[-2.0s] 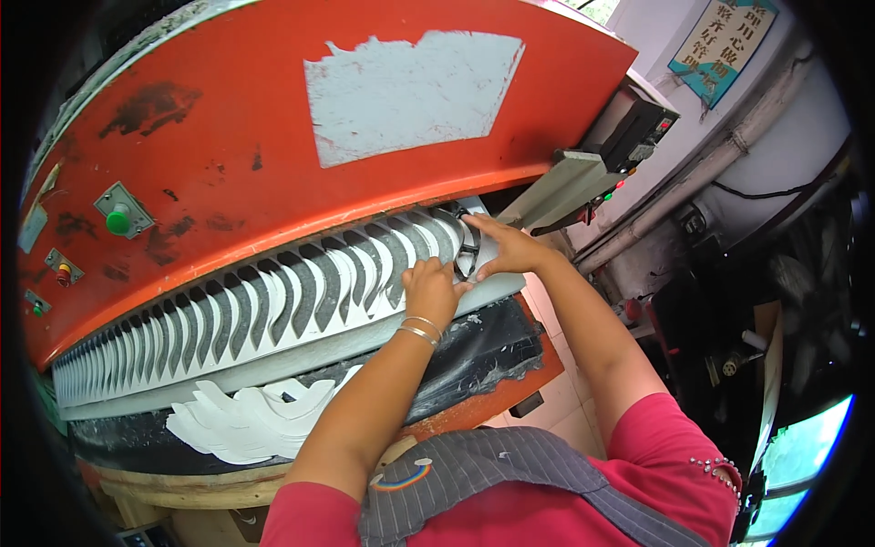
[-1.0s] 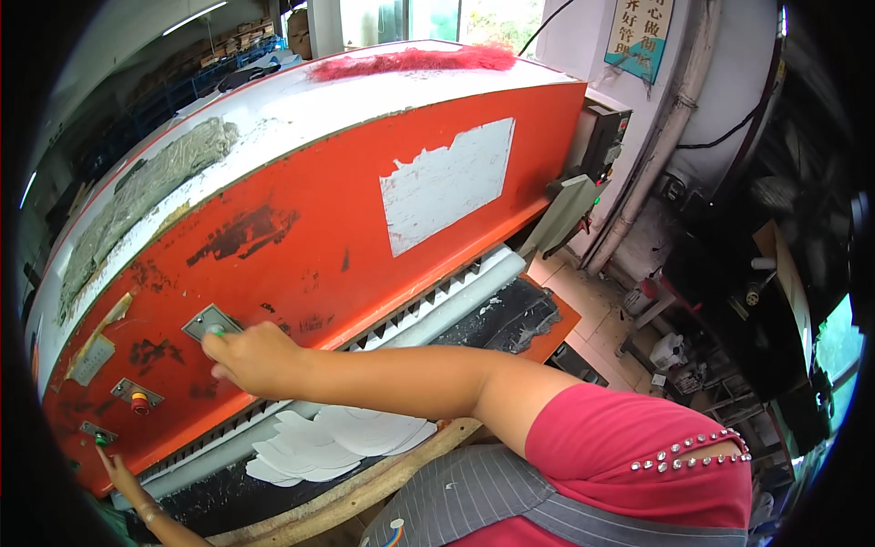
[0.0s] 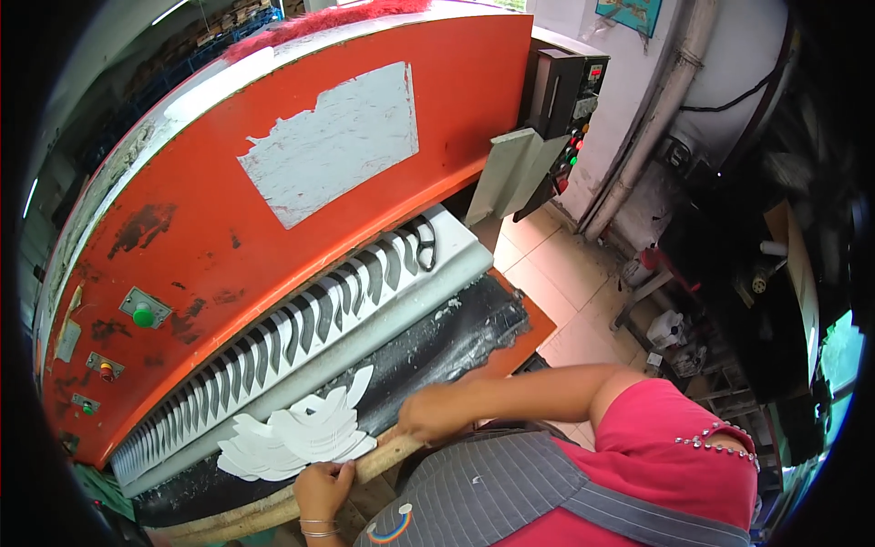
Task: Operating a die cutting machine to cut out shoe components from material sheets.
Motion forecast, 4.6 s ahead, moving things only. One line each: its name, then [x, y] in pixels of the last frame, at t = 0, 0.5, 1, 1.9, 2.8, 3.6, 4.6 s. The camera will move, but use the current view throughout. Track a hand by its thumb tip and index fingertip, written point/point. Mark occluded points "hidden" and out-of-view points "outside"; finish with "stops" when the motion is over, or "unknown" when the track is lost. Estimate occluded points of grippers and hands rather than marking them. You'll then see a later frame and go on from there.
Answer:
curved black metal cutting die: [425, 243] [434, 261] [494, 323] [459, 451] [444, 433] [472, 280] [460, 253]
stack of white curved cut pieces: hidden hidden hidden [437, 460] [426, 468] [292, 480] hidden
left hand: [348, 471]/[338, 480] [466, 361]/[448, 324] [508, 376]/[472, 337] [481, 465]/[457, 446] [446, 455]/[439, 445] [303, 488]/[279, 489] [482, 298]/[454, 273]
right hand: [425, 436]/[413, 432] [456, 296]/[450, 294] [514, 347]/[486, 312] [481, 452]/[439, 442] [463, 434]/[461, 436] [495, 289]/[480, 266] [487, 268]/[463, 236]

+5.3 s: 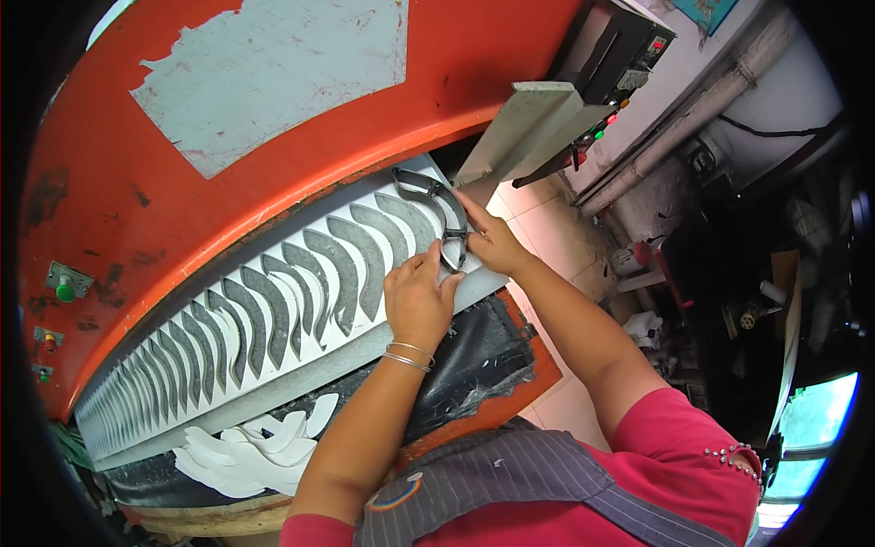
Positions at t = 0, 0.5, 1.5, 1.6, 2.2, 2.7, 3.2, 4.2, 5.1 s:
curved black metal cutting die: [443, 215] [456, 218] hidden hidden hidden [430, 227] [459, 267] [469, 498] [458, 534]
right hand: [471, 236]/[456, 190] [478, 231]/[455, 190] [101, 477]/[76, 435] [84, 447]/[67, 415] [345, 493]/[324, 467] [368, 492]/[357, 476] [481, 308]/[474, 300] [503, 493]/[466, 455] [473, 532]/[439, 527]

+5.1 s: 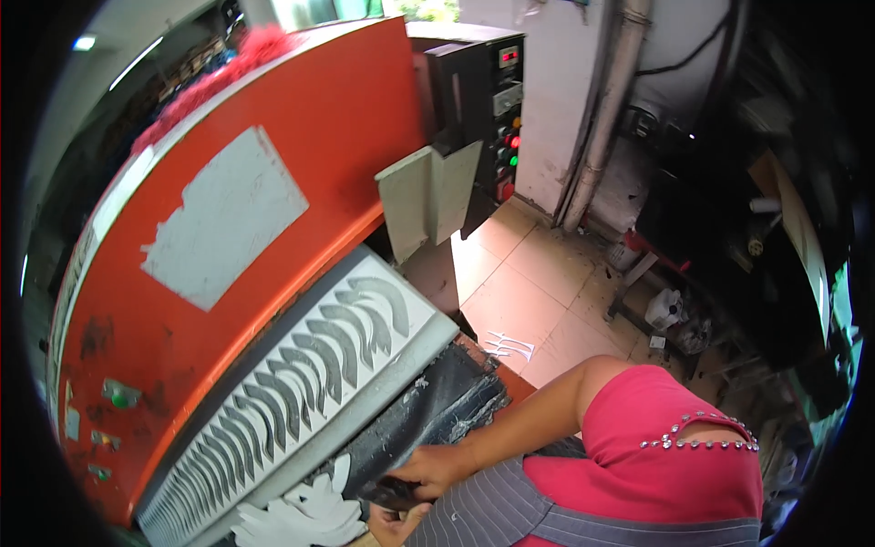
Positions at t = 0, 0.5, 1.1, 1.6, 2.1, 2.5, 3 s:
curved black metal cutting die: [391, 492] [363, 455] [400, 443] [320, 333] hidden hidden hidden
stack of white curved cut pieces: hidden [357, 473] [424, 513] [278, 503] hidden hidden hidden
left hand: [412, 497]/[405, 487] [377, 461]/[374, 457] [419, 519]/[414, 522] [297, 502]/[275, 508] outside outside unknown
right hand: [415, 500]/[377, 485] [393, 466]/[393, 456] [421, 435]/[415, 451] [331, 360]/[342, 343] [284, 370]/[271, 348] [220, 521]/[210, 513] outside

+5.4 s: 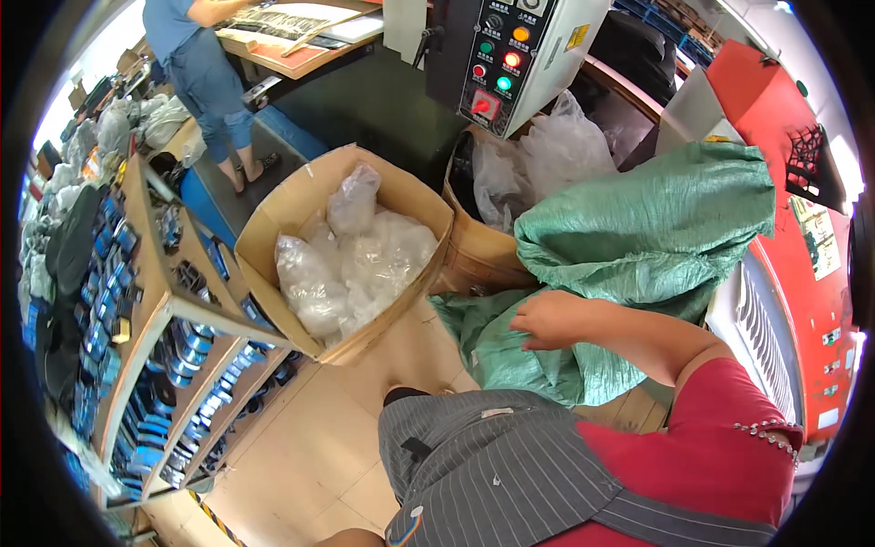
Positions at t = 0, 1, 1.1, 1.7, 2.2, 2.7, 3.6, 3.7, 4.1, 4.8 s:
translucent plastic bag: [500, 185] [494, 180] [500, 178] [495, 165] [481, 156] [536, 157] [535, 115] stops
large clear plastic bag: hidden hidden hidden hidden hidden hidden hidden hidden [491, 221] [582, 177]
right hand: [528, 351]/[522, 330] [468, 222]/[481, 224] [463, 222]/[472, 222] [373, 296]/[368, 296] [384, 267]/[383, 214] [562, 175]/[567, 178] [478, 229]/[474, 232] [474, 251]/[477, 246] [514, 215]/[512, 212] [664, 139]/[660, 138]

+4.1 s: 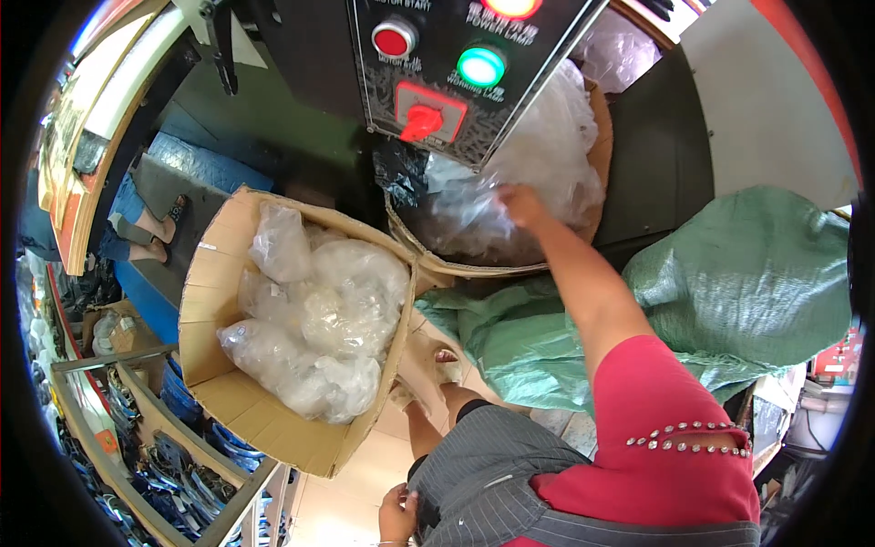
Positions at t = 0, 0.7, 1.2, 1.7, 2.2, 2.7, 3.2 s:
large clear plastic bag: [468, 219] [608, 167] [472, 328] [379, 407] [342, 342] [507, 212] [516, 214]
left hand: [416, 495]/[406, 484] [398, 472]/[384, 460] [365, 415]/[399, 409] [248, 444]/[278, 425] [158, 444]/[155, 415] [261, 369]/[254, 328] [498, 367]/[490, 343]
right hand: [499, 205]/[494, 198] [739, 124]/[724, 111] [481, 427]/[467, 408] [475, 456]/[439, 438] [575, 235]/[566, 238] [766, 208]/[756, 191] [623, 196]/[625, 169]

